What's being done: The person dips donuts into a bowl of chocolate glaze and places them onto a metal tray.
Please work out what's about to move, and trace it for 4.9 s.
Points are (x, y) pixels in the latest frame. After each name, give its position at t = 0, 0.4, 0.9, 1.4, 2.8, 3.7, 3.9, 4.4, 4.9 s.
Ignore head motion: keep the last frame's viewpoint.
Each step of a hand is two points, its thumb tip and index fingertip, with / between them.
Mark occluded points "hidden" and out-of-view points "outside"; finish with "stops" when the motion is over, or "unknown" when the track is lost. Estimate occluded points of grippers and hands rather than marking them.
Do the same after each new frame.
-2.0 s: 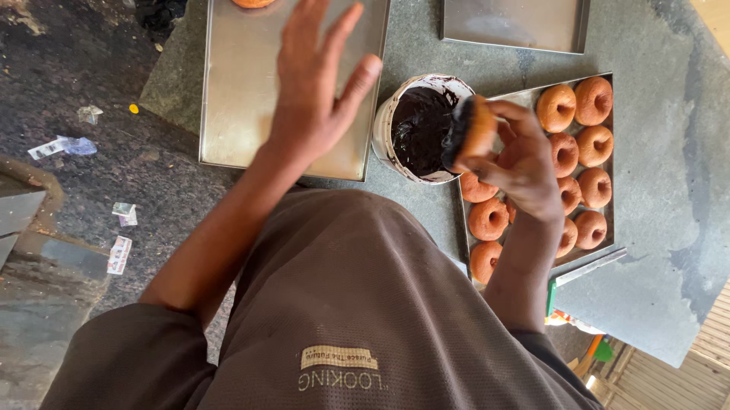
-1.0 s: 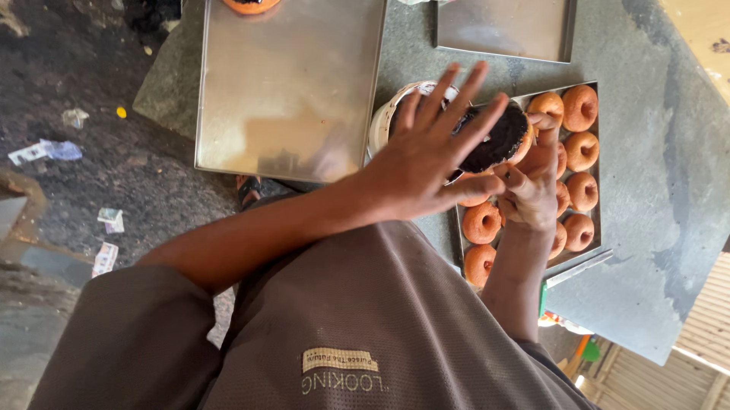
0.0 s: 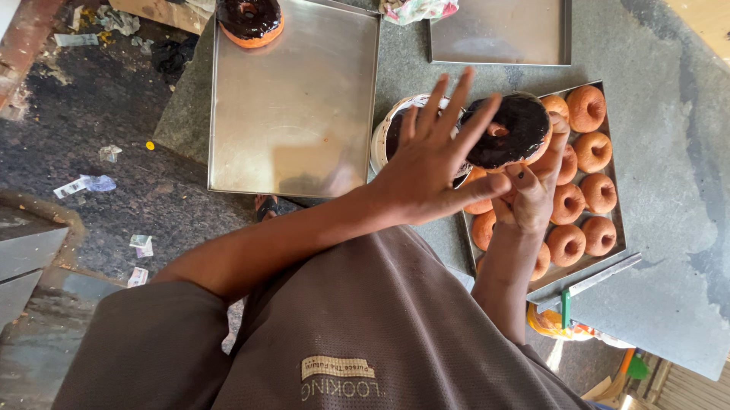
chocolate-glazed donut: (509, 131) (508, 134) (506, 136) (513, 149) (498, 144) (503, 144) (503, 143) (496, 147) (498, 151)
left hand: (497, 189)/(494, 99) (493, 170)/(484, 93) (431, 195)/(437, 133) (409, 205)/(426, 156) (415, 204)/(431, 157) (388, 209)/(415, 171) (391, 208)/(414, 169) (399, 198)/(409, 160) (403, 195)/(402, 163)
right hand: (512, 165)/(547, 119) (513, 169)/(540, 126) (510, 157)/(535, 120) (523, 167)/(539, 137) (512, 155)/(522, 129) (517, 154)/(527, 131) (516, 154)/(527, 131) (523, 145)/(511, 128) (536, 142)/(504, 132)

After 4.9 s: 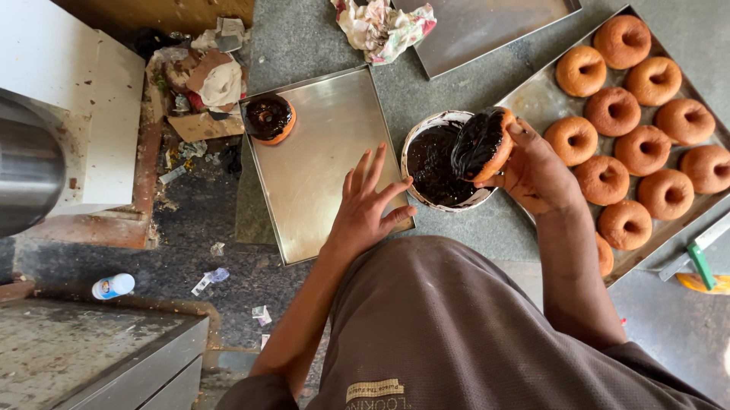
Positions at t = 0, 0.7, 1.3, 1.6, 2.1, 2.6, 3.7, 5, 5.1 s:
chocolate-glazed donut: (484, 145) (467, 153) (491, 147) (503, 146) (509, 143) (500, 139) (491, 128) (491, 136) (490, 136)
left hand: (415, 214)/(408, 184) (416, 208)/(408, 184) (412, 204)/(404, 176) (410, 202)/(403, 174) (423, 198)/(414, 150) (468, 220)/(472, 145) (458, 215)/(448, 142) (428, 168)/(434, 135) (426, 164)/(437, 134)
right hand: (516, 122)/(485, 123) (476, 148)/(480, 130) (518, 136)/(504, 124) (543, 155)/(516, 113) (555, 151)/(521, 120) (544, 153)/(519, 112) (538, 128)/(491, 113) (536, 137)/(499, 115) (533, 136)/(497, 119)

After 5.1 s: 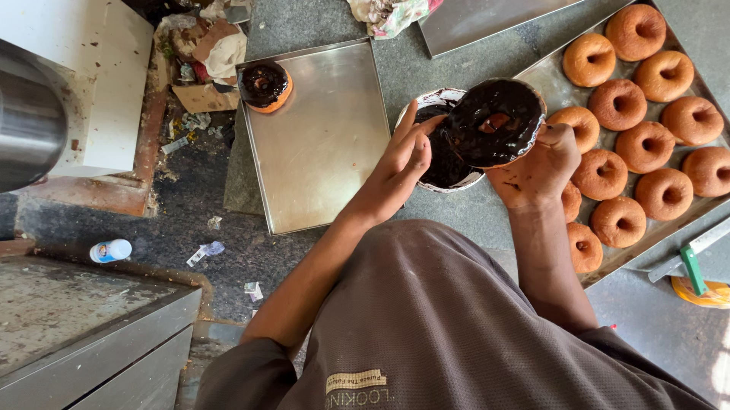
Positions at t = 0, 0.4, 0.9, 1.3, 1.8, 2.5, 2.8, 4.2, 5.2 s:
chocolate-glazed donut: (496, 123) (490, 120) (489, 115) (501, 138) (514, 162) (471, 146) (474, 145) (464, 138) (336, 75)
left hand: (425, 144)/(442, 117) (425, 169)/(434, 136) (446, 204)/(445, 143) (439, 201)/(433, 129) (466, 228)/(476, 145) (484, 232)/(491, 147) (482, 230)/(486, 145) (262, 152)/(246, 139) (289, 159)/(257, 144)
right hand: (540, 126)/(505, 105) (535, 121)/(502, 98) (534, 114)/(487, 97) (548, 143)/(501, 106) (568, 150)/(514, 119) (514, 150)/(480, 110) (513, 156)/(479, 107) (499, 141)/(449, 107) (368, 99)/(354, 114)

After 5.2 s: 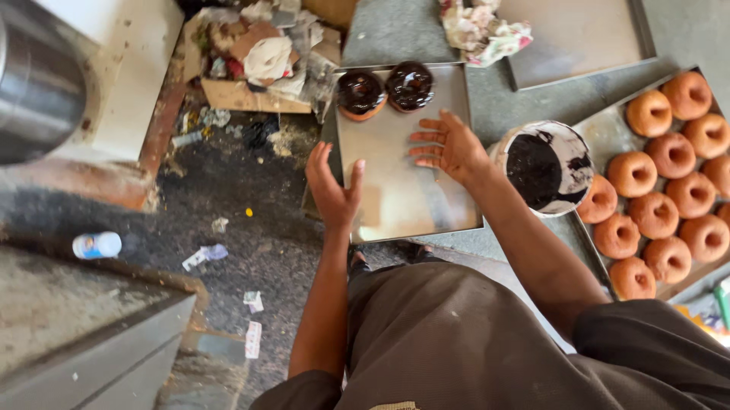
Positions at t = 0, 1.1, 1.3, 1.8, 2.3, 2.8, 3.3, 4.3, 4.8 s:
ring donut: (595, 199) (605, 179) (630, 173) (557, 165) (558, 178) (587, 164) (526, 167) (619, 163) (621, 164)
left hand: (360, 162)/(327, 144) (495, 203)/(477, 155) (511, 175)/(486, 145) (495, 128)/(551, 133) (518, 146)/(538, 155) (430, 145)/(393, 121) (390, 155)/(371, 143) (535, 179)/(502, 120) (633, 208)/(607, 128)
right hand: (443, 108)/(417, 122) (612, 183)/(631, 185) (625, 176)/(653, 169) (574, 218)/(612, 156) (559, 218)/(583, 150) (565, 190)/(580, 136) (520, 192)/(515, 153) (630, 190)/(651, 133) (636, 192)/(656, 128)

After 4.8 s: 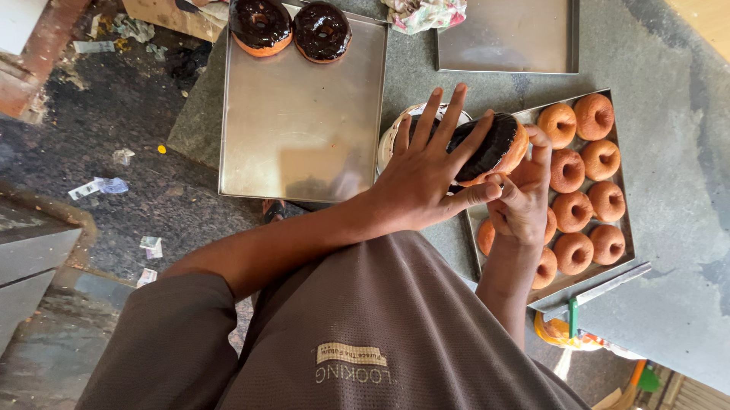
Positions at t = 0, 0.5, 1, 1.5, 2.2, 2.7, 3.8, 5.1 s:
ring donut: (488, 149) (506, 146) (543, 158) (515, 151) (503, 144) (507, 145) (500, 141) (460, 136)
left hand: (491, 197)/(488, 119) (452, 193)/(436, 139) (404, 202)/(413, 154) (421, 199)/(387, 183) (498, 200)/(486, 115) (481, 187)/(462, 125) (379, 201)/(380, 172) (280, 113)/(233, 78)
right hand: (496, 181)/(525, 126) (514, 178)/(542, 131) (570, 193)/(558, 136) (534, 182)/(543, 126) (506, 167)/(522, 119) (513, 168)/(536, 120) (541, 148)/(507, 133) (494, 147)/(460, 113)

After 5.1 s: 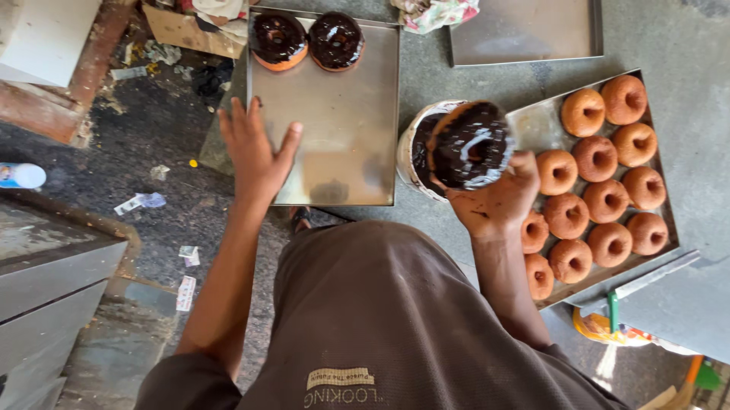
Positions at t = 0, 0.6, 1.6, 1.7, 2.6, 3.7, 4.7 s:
ring donut: (470, 146) (325, 137) (347, 90) (339, 91) stops
plain golden-brown donut: (533, 231) (533, 231) (533, 231) (533, 231) (495, 228) (382, 187) (443, 198)
left hand: (297, 127)/(253, 98) (248, 128)/(218, 109) (241, 131)/(215, 116) (238, 130)/(213, 117) (213, 119)/(190, 105) (339, 126)/(364, 122) (392, 272)/(423, 192)
right hand: (511, 151)/(474, 118) (359, 135)/(341, 129) (361, 123)/(349, 114) (348, 119)/(340, 112) (494, 227)/(529, 238) (365, 224)/(397, 154) (411, 236)/(486, 176)

